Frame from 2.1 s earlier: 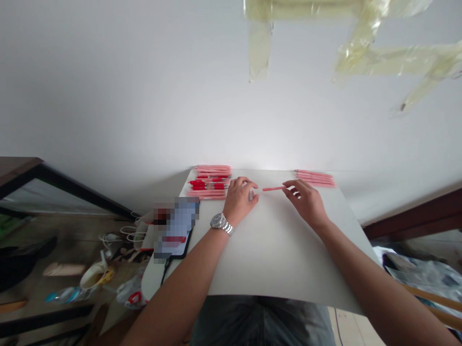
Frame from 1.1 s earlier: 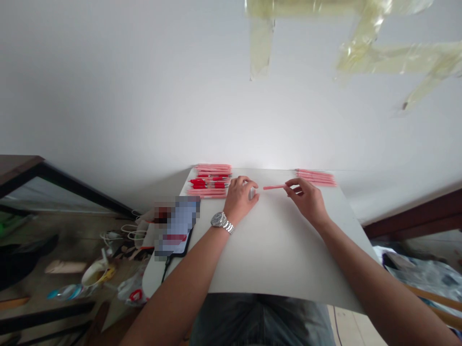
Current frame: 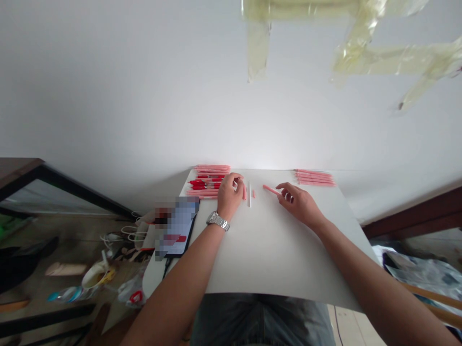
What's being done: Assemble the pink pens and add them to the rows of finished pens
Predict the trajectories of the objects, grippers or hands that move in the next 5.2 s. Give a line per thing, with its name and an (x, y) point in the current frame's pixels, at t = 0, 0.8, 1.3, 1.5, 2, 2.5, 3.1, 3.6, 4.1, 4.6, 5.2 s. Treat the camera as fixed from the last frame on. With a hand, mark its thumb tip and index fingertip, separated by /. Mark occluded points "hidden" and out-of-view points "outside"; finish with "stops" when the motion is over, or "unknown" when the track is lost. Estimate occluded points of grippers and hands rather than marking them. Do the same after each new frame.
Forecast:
left hand: (240, 181)/(243, 180) (241, 180)/(244, 181) (242, 181)/(244, 182) (242, 181)/(244, 182) (242, 181)/(245, 183) (243, 181)/(245, 183) (242, 181)/(245, 183) (242, 181)/(244, 183) (244, 182)/(243, 187) stops
right hand: (281, 197)/(277, 191) (277, 198)/(271, 192) (279, 195)/(275, 194) (279, 196)/(276, 195) (276, 199)/(273, 195) (280, 202)/(269, 190) (273, 202)/(266, 196) (272, 203)/(264, 196) (281, 194)/(283, 198) (281, 194)/(284, 199) (279, 195)/(277, 193)

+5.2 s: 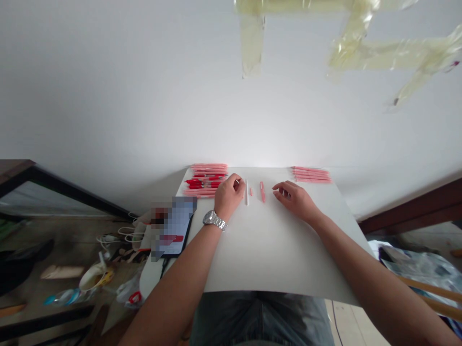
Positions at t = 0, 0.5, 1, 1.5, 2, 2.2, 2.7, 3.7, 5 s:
left hand: (242, 182)/(243, 186) (242, 181)/(243, 185) (243, 181)/(243, 186) (243, 181)/(242, 185) (248, 184)/(249, 183) (251, 187)/(252, 184) (254, 193)/(254, 187) (249, 183)/(254, 182) (258, 186)/(261, 184)
right hand: (277, 193)/(274, 191) (270, 198)/(263, 190) (268, 199)/(262, 197) (272, 197)/(266, 197) (274, 193)/(270, 192) (276, 192)/(273, 190) (275, 192)/(272, 190) (275, 192)/(273, 189) (274, 194)/(269, 187)

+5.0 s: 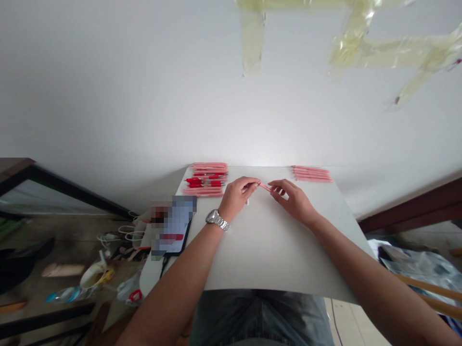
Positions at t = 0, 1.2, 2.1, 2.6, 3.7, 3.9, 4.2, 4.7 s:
pink pen barrel with clip: (267, 187) (277, 184) (277, 182) (274, 182) (268, 186) stops
small pink pen plunger: (251, 191) (251, 191) (253, 192) hidden (253, 179) (255, 181) (259, 183) hidden
left hand: (258, 185)/(260, 183) (245, 179)/(247, 180) (255, 191)/(250, 193) (250, 182)/(250, 184) (254, 180)/(252, 181) (256, 181)/(255, 182) (259, 185)/(259, 183) (260, 185)/(260, 186)
right hand: (274, 193)/(269, 186) (276, 188)/(279, 185) (276, 188)/(278, 185) (276, 190)/(276, 185) (274, 192)/(270, 188) stops

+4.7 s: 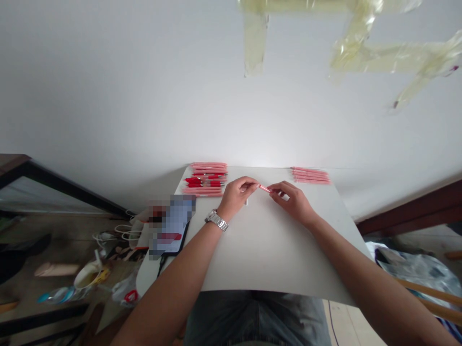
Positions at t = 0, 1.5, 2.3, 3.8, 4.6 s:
pink pen barrel with clip: (266, 188) (277, 183) (274, 186) (277, 183) (279, 182)
left hand: (260, 186)/(259, 187) (249, 179)/(249, 182) stops
right hand: (273, 194)/(269, 191) (275, 188)/(279, 186) (273, 190)/(276, 189) (278, 188)/(282, 176) (280, 186)/(285, 173)

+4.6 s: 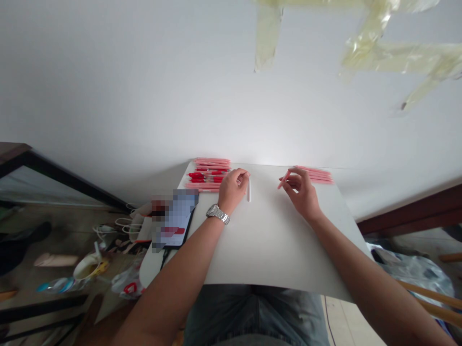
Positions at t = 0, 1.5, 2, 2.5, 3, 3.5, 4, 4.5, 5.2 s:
pink pen barrel with clip: (283, 180) (285, 180) (284, 181) (283, 181) (283, 181) (279, 183) (279, 183) (274, 184) (270, 188)
white pen refill: (250, 189) (250, 189) (250, 189) (250, 189) (253, 186) (258, 189) (258, 186) (251, 177) (252, 173)
left hand: (249, 175)/(249, 179) (249, 175)/(250, 179) (246, 175)/(248, 178) (250, 183)/(249, 183) (253, 188)/(250, 191) (253, 191)/(252, 194) (254, 190)/(254, 192) (252, 175)/(249, 177) (252, 172)/(249, 172)
right hand: (283, 184)/(289, 172) (283, 183)/(285, 178) (283, 184)/(284, 178) (281, 186)/(284, 176) (281, 185)/(283, 176) (278, 187)/(280, 179) (278, 188)/(280, 179) (275, 191)/(277, 182) (272, 193)/(270, 189)

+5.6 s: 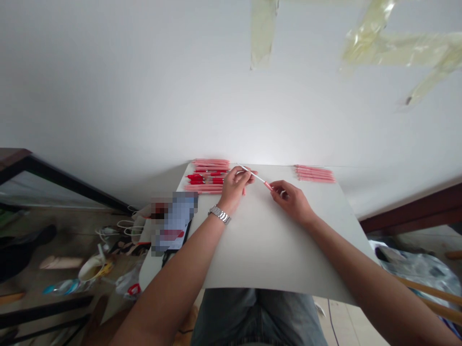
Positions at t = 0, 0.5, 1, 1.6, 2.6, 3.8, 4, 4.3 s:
white pen refill: (255, 176) (258, 178) (260, 178) (259, 178) (266, 173) stops
left hand: (252, 172)/(249, 173) (261, 179)/(259, 179) (263, 182)/(264, 184) (260, 178)/(258, 179) (247, 183)/(246, 182) (247, 185)/(246, 186) stops

